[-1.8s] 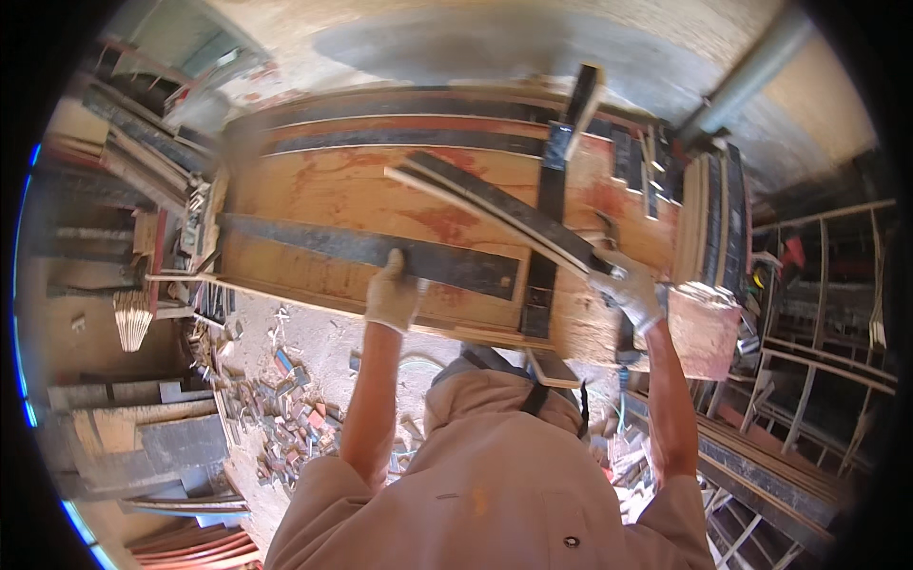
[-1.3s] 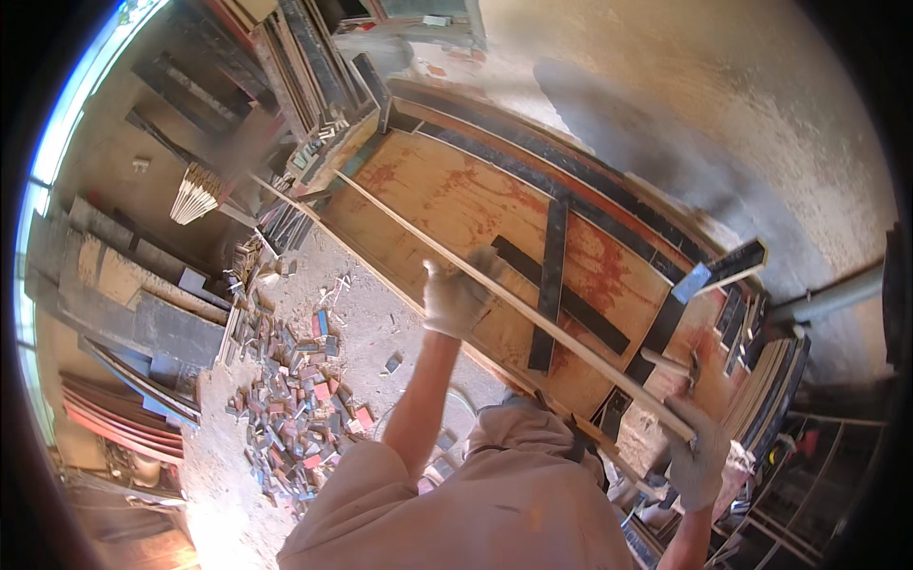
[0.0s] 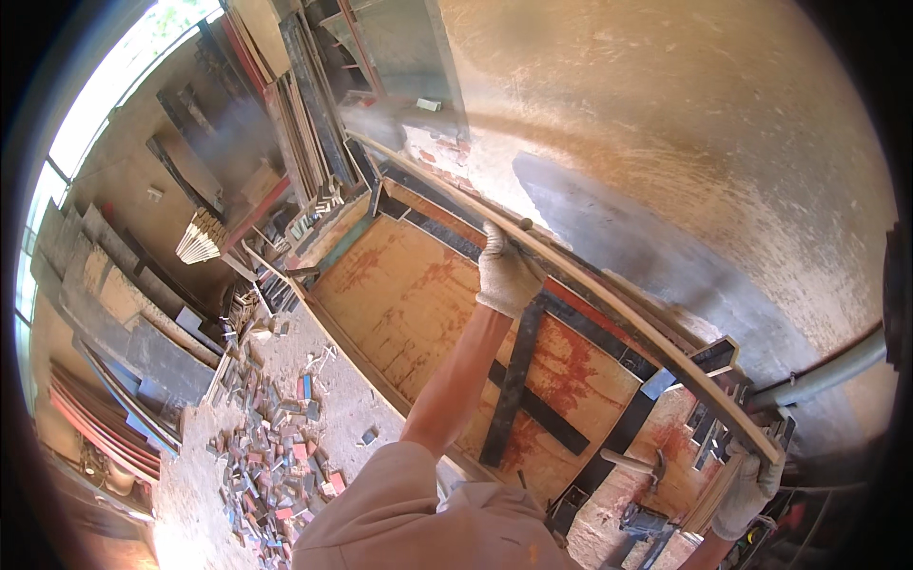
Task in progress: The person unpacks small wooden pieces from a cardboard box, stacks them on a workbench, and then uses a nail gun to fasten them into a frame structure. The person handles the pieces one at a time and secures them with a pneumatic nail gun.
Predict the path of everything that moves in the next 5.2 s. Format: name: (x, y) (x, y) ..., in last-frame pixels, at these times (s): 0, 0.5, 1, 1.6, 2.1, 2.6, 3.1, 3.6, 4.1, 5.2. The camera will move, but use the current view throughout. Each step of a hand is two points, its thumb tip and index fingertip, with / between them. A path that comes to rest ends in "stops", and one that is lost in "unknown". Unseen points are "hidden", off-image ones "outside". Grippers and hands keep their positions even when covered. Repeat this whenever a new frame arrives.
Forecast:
long tapered black plywood board: (568, 268) (564, 278) (619, 280) (595, 255) (568, 245) (570, 243) (604, 256) (585, 250) (578, 251) (650, 278)
left hand: (485, 223)/(521, 221) (475, 213)/(497, 210) (512, 209)/(523, 206) (514, 204)/(521, 206) (535, 219)/(542, 219) (534, 217)/(540, 217) (682, 276)/(679, 257) (725, 346)/(727, 346) (713, 335)/(707, 330) (708, 324)/(710, 322)
right hand: (755, 453)/(763, 432) (735, 419)/(749, 397) (733, 369)/(743, 362) (730, 347)/(735, 348) (731, 357)/(731, 358) (729, 358)/(728, 358) (727, 348)/(726, 349) (730, 365)/(731, 362) (725, 361)/(729, 355) (714, 352)/(718, 351)

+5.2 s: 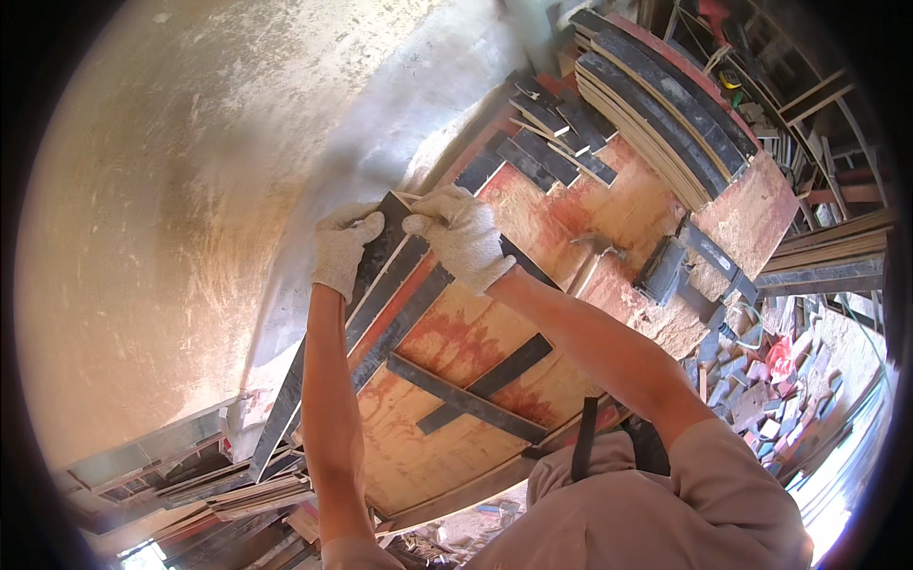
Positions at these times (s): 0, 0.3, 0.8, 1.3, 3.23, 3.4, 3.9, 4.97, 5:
long tapered black plywood board: (302, 363) (299, 365) (299, 361) (308, 348) stops
pneumatic nail gun: (689, 274) (689, 274) (689, 274) (688, 268) (453, 68) (447, 69) (443, 76) (459, 125) (459, 124)
left hand: (380, 217)/(381, 208) (379, 215)/(377, 204) (379, 212)/(378, 202) (382, 205)/(382, 199) (403, 184)/(401, 197) (401, 184)/(397, 198) (399, 186)/(398, 196) (395, 187)/(397, 185) (395, 187)/(397, 185)
right hand: (409, 225)/(411, 212) (412, 219)/(415, 210) (412, 214)/(415, 207) (689, 302)/(702, 260) (462, 120)/(468, 122) (453, 117)/(464, 117) (446, 126)/(453, 128) (387, 156)/(410, 175) (386, 157)/(409, 175)

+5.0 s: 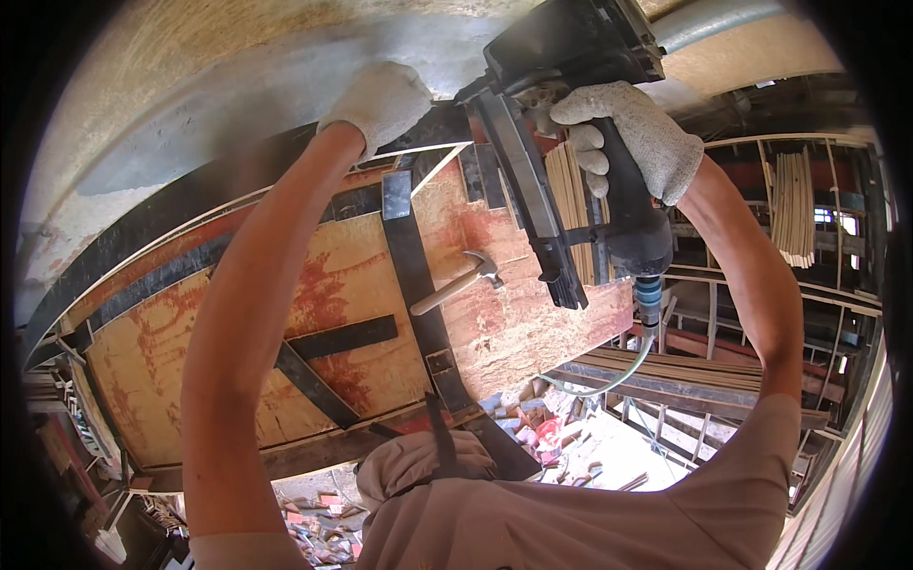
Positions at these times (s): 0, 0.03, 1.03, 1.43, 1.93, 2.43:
long tapered black plywood board: (193, 195) (192, 196) (311, 148) stops
pneumatic nail gun: (578, 128) (580, 128) (547, 362) (515, 391) (515, 441) (473, 494)
short black plywood piece: (471, 174) (471, 174) (471, 174) (443, 178) (400, 211) (441, 173)
left hand: (417, 102)/(413, 101) (417, 102)/(412, 101) (485, 218)/(475, 206) (452, 177)/(427, 184) (406, 221)/(397, 203) (443, 163)/(437, 154)
right hand: (564, 102)/(546, 123) (563, 101)/(546, 123) (529, 366)/(535, 368) (507, 390)/(511, 382) (494, 446)/(501, 437) (444, 500)/(452, 479)

